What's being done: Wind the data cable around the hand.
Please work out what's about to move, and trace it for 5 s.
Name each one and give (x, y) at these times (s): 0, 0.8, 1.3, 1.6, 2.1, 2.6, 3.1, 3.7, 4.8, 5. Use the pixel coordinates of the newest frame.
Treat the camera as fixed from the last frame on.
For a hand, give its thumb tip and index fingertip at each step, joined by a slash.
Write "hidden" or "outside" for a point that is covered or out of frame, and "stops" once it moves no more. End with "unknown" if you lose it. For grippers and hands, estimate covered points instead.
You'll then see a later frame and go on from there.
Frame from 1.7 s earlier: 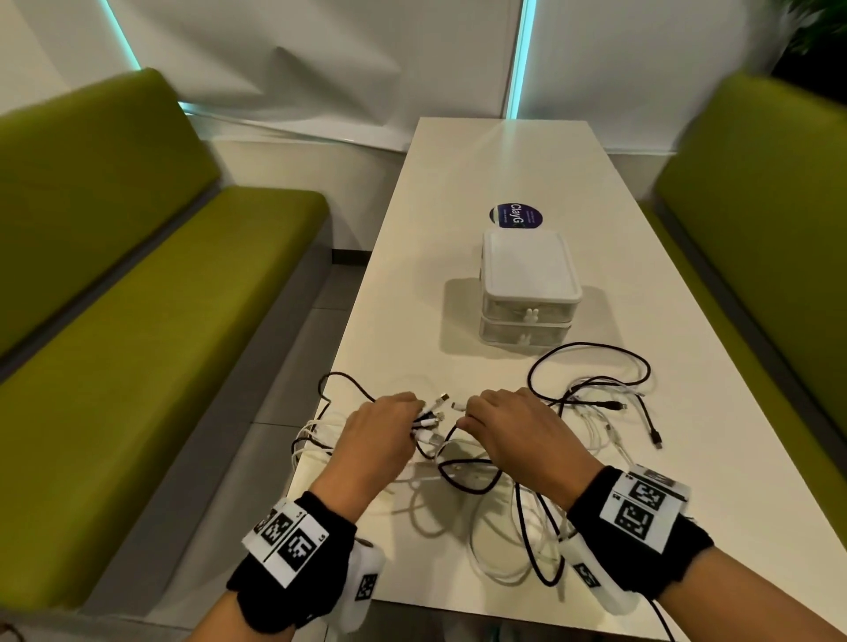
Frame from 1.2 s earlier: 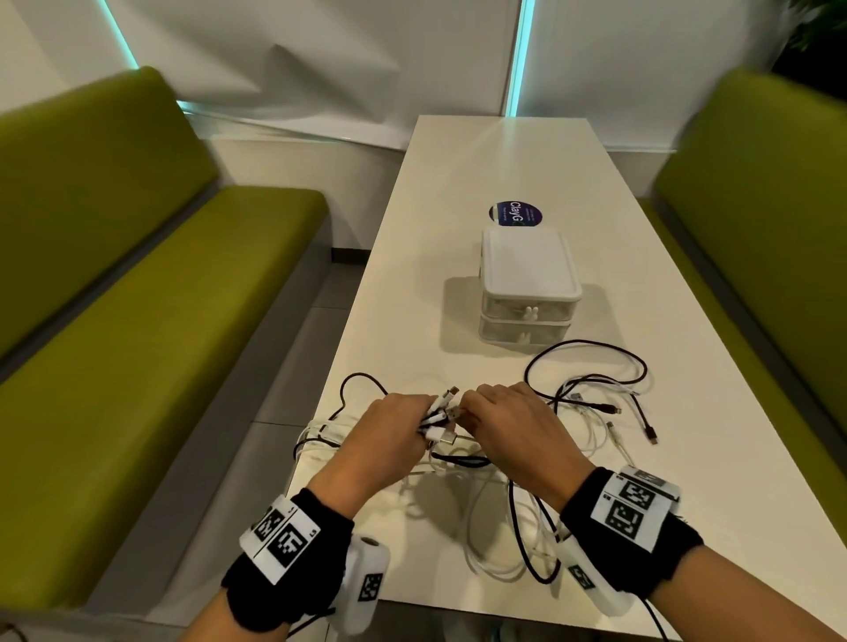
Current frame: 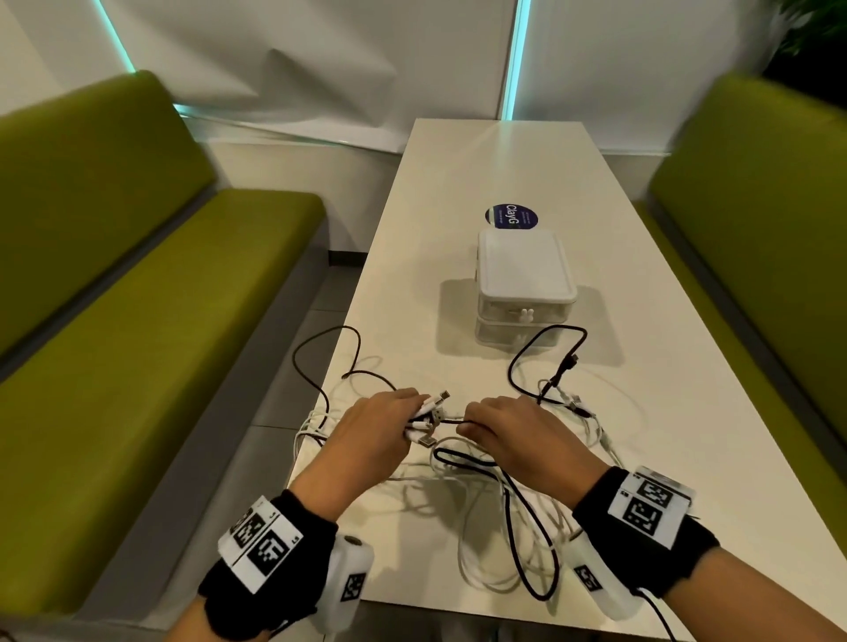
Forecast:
bundle of data cables: (426, 417) (290, 351) (183, 364) (176, 384) (288, 370) (358, 377) (384, 374) (377, 363) (290, 343) (228, 321)
black data cable: (519, 483) (507, 497) stops
white data cable: hidden (465, 482) (431, 444) (426, 423) (443, 407) (438, 405) (439, 385) (414, 437) (404, 423) (394, 390)
left hand: (397, 426)/(427, 424) (287, 355)/(309, 364) (184, 383)/(195, 375) (174, 404)/(187, 407) (294, 366)/(308, 382) (380, 368)/(400, 411) (405, 360)/(426, 389) (415, 349)/(396, 387) (315, 315)/(342, 375) (268, 287)/(300, 346)
right hand: (459, 427)/(478, 438) (473, 409)/(468, 383) (421, 428)/(425, 431) (425, 426)/(429, 431) (455, 404)/(449, 408) (456, 409)/(459, 424) (468, 405)/(450, 402) (493, 412)/(482, 410) (420, 443)/(473, 457) (452, 407)/(502, 432)

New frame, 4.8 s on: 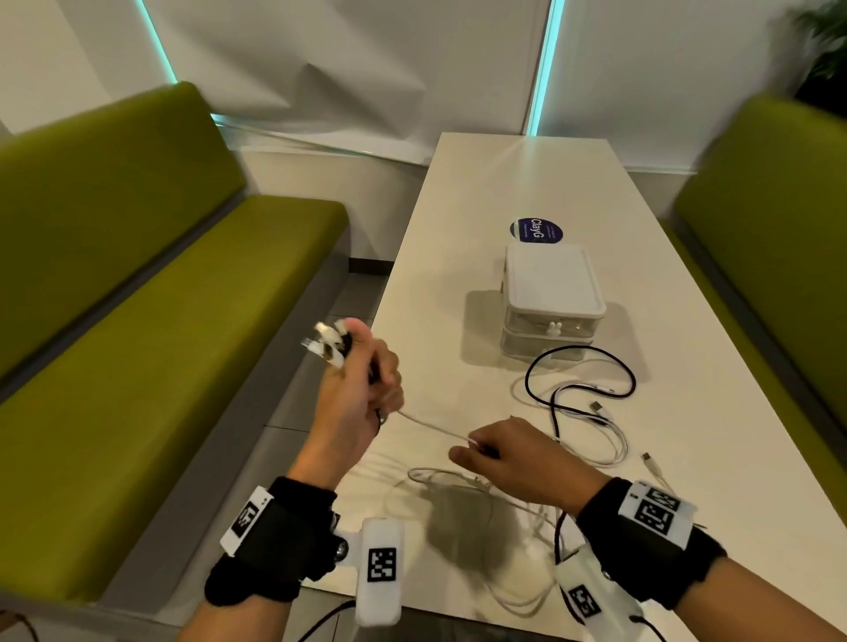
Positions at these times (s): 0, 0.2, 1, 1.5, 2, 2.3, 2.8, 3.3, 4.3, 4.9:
bundle of data cables: (333, 345) (278, 322) (425, 372) (368, 359) (441, 408) (401, 378) (307, 338) (462, 413) (419, 421) (282, 374)
white data cable: (437, 429) (428, 396) (467, 402) (443, 384) (478, 401) (450, 418) (406, 441) (484, 414) (448, 423) (261, 465)
white data cable: hidden hidden hidden hidden hidden hidden (512, 542) (512, 542) (512, 542) (443, 527)
left hand: (359, 319)/(380, 378) (315, 291)/(342, 349) (418, 378)/(445, 375) (381, 348)/(398, 319) (467, 400)/(489, 417) (425, 369)/(441, 388) (323, 320)/(345, 325) (445, 420)/(474, 426) (396, 423)/(421, 417) (260, 399)/(274, 404)
right hand: (449, 450)/(502, 466) (481, 416)/(531, 444) (480, 422)/(485, 450) (483, 430)/(495, 457) (493, 437)/(485, 454) (472, 439)/(506, 466) (506, 407)/(523, 440) (484, 417)/(498, 444) (451, 427)/(466, 440) (413, 500)/(429, 493)

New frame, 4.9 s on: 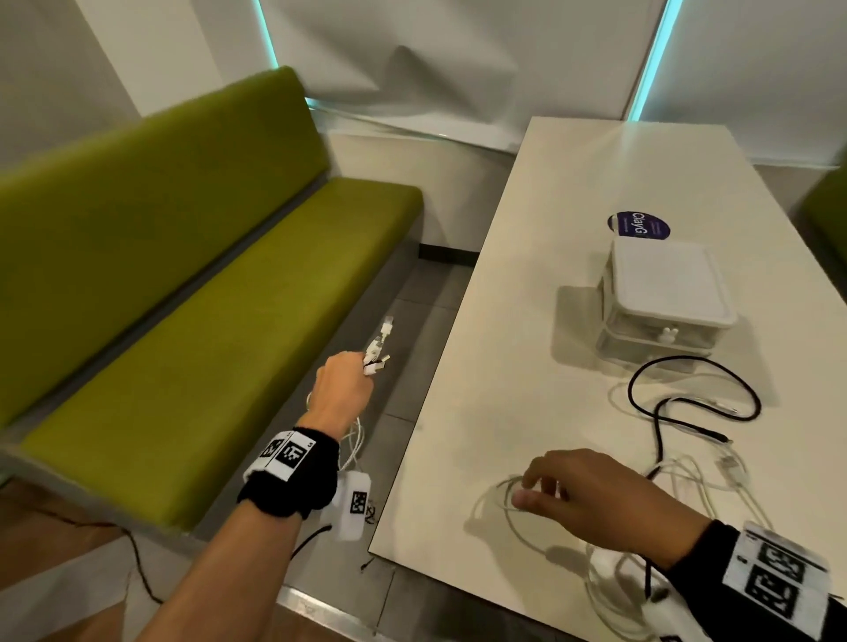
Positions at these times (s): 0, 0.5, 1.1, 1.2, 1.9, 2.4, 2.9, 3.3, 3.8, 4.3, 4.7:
bundle of data cables: (376, 352) (422, 371) (506, 365) (512, 368) (520, 355) (559, 353) (559, 386) (504, 368) (516, 391) (561, 446) (457, 350)
white data cable: (536, 529) (564, 501) (549, 424) (554, 437) (586, 461) (627, 376) (614, 409) (581, 425) (560, 428) (589, 454) (559, 397)
left hand: (355, 374)/(366, 381) (439, 366)/(451, 406) (537, 354)/(551, 403) (544, 357)/(538, 399) (562, 349)/(531, 406) (596, 356)/(620, 354) (547, 388)/(568, 399) (508, 364)/(517, 392) (510, 388)/(541, 364) (536, 441)/(552, 448) (458, 355)/(484, 360)
right hand: (510, 496)/(521, 491) (530, 454)/(538, 485) (571, 452)/(558, 456) (577, 453)/(568, 462) (585, 476)/(636, 502) (632, 349)/(653, 384) (614, 429)/(664, 459) (597, 507)/(633, 548) (598, 460)/(594, 454) (600, 459)/(610, 471) (637, 422)/(639, 437)

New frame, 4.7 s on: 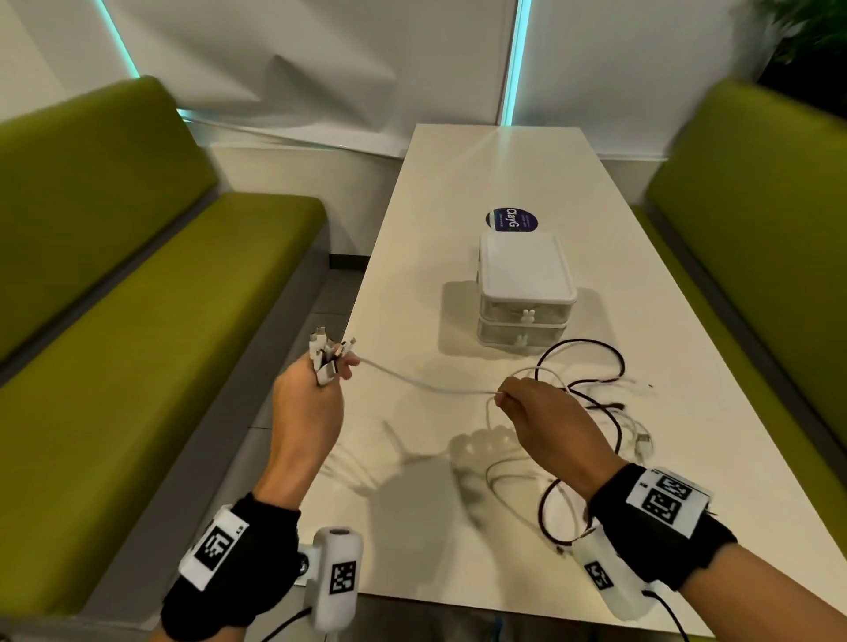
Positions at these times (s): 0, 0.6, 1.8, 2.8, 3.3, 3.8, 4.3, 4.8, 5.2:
bundle of data cables: (327, 359) (455, 426) (368, 372) (308, 348) (439, 401) (344, 373) (361, 378) (320, 370) (326, 369)
black data cable: (582, 390) (582, 390) (513, 446) (485, 474) (482, 482) (454, 455) (461, 439) (451, 397) (451, 397)
white data cable: (430, 388) (504, 457) (434, 370) (412, 360) (457, 396) (397, 379) (406, 383) (364, 377) (373, 379)
white data cable: hidden hidden (493, 477) (493, 477) (493, 477) (493, 477) (493, 477) (493, 477) (420, 435)
left hand: (328, 363)/(355, 364) (439, 422)/(457, 367) (366, 363)/(389, 329) (323, 342)/(339, 342) (413, 410)/(446, 388) (349, 375)/(364, 388) (363, 385)/(382, 394) (328, 366)/(344, 377) (334, 370)/(352, 380)
right hand: (500, 398)/(505, 411) (474, 427)/(471, 434) (489, 395)/(500, 406) (482, 404)/(491, 413) (475, 405)/(466, 402) (458, 431)/(462, 425) (463, 415)/(468, 396) (443, 457)/(466, 466) (482, 453)/(487, 460)

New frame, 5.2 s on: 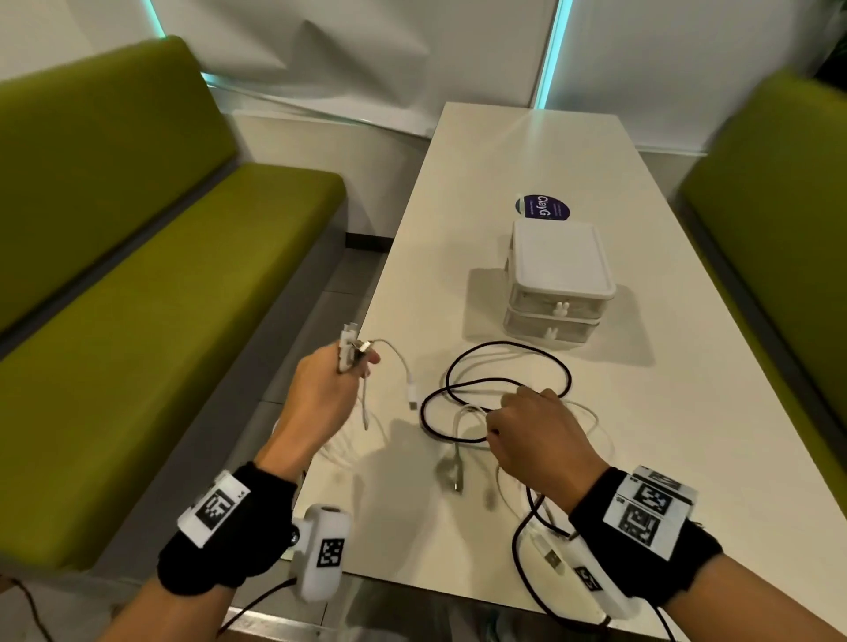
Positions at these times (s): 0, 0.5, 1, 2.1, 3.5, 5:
bundle of data cables: (352, 349) (242, 357) (290, 349) (450, 379) (485, 395) (177, 299)
white data cable: (400, 363) (278, 379) hidden hidden hidden hidden
white data cable: (476, 430) (475, 434) (468, 455) (628, 481) (601, 428) (450, 351)
left hand: (361, 351)/(379, 362) (237, 370)/(234, 381) (296, 352)/(310, 368) (500, 377)/(503, 393) (520, 406)/(508, 397) (203, 274)/(215, 287)
right hand: (506, 446)/(512, 454) (513, 434)/(504, 423) (497, 461)/(486, 441) (481, 396)/(478, 401) (513, 373)/(532, 405) (577, 376)/(594, 401)

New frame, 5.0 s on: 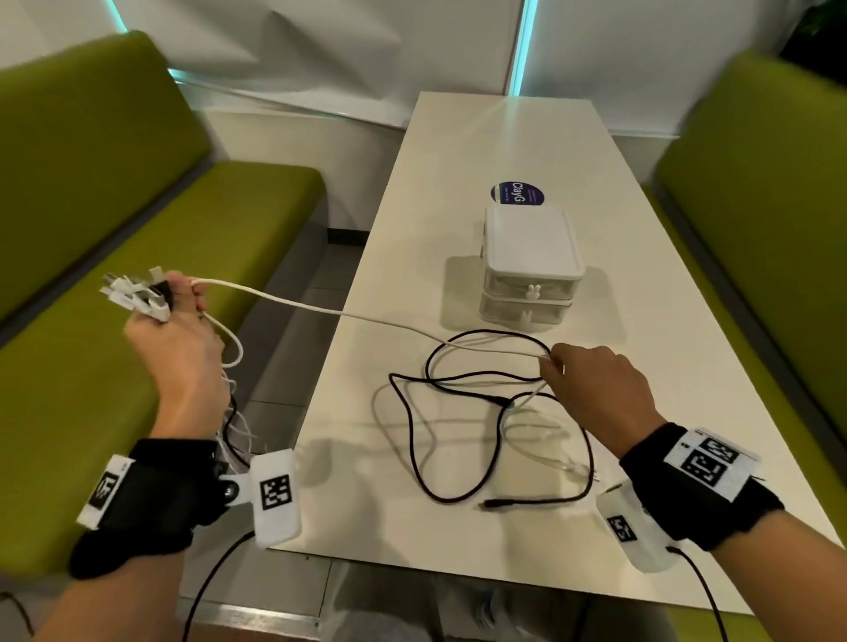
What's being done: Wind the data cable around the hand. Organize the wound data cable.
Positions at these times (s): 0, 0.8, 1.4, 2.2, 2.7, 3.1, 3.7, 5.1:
bundle of data cables: (143, 295) (224, 316) (309, 335) (211, 347) (307, 335) (389, 349) (381, 357) outside
black data cable: (483, 410) (483, 410) (483, 410) (483, 410) (476, 400) (477, 393) (456, 409) (48, 342)
white data cable: (384, 322) (401, 303) (347, 403) (217, 449) hidden hidden hidden hidden
left hand: (168, 270)/(181, 282) (251, 292)/(261, 276) (319, 343)/(325, 340) (230, 346)/(241, 347) (339, 319)/(371, 348) (421, 332)/(452, 353) (422, 335)/(444, 364) outside/(25, 190)
right hand: (548, 355)/(566, 378) (513, 299)/(514, 347) (405, 386)/(393, 368) (476, 427)/(467, 432) (539, 483)/(534, 476) (501, 393)/(511, 394) (433, 394)/(449, 377) (41, 265)/(47, 279)

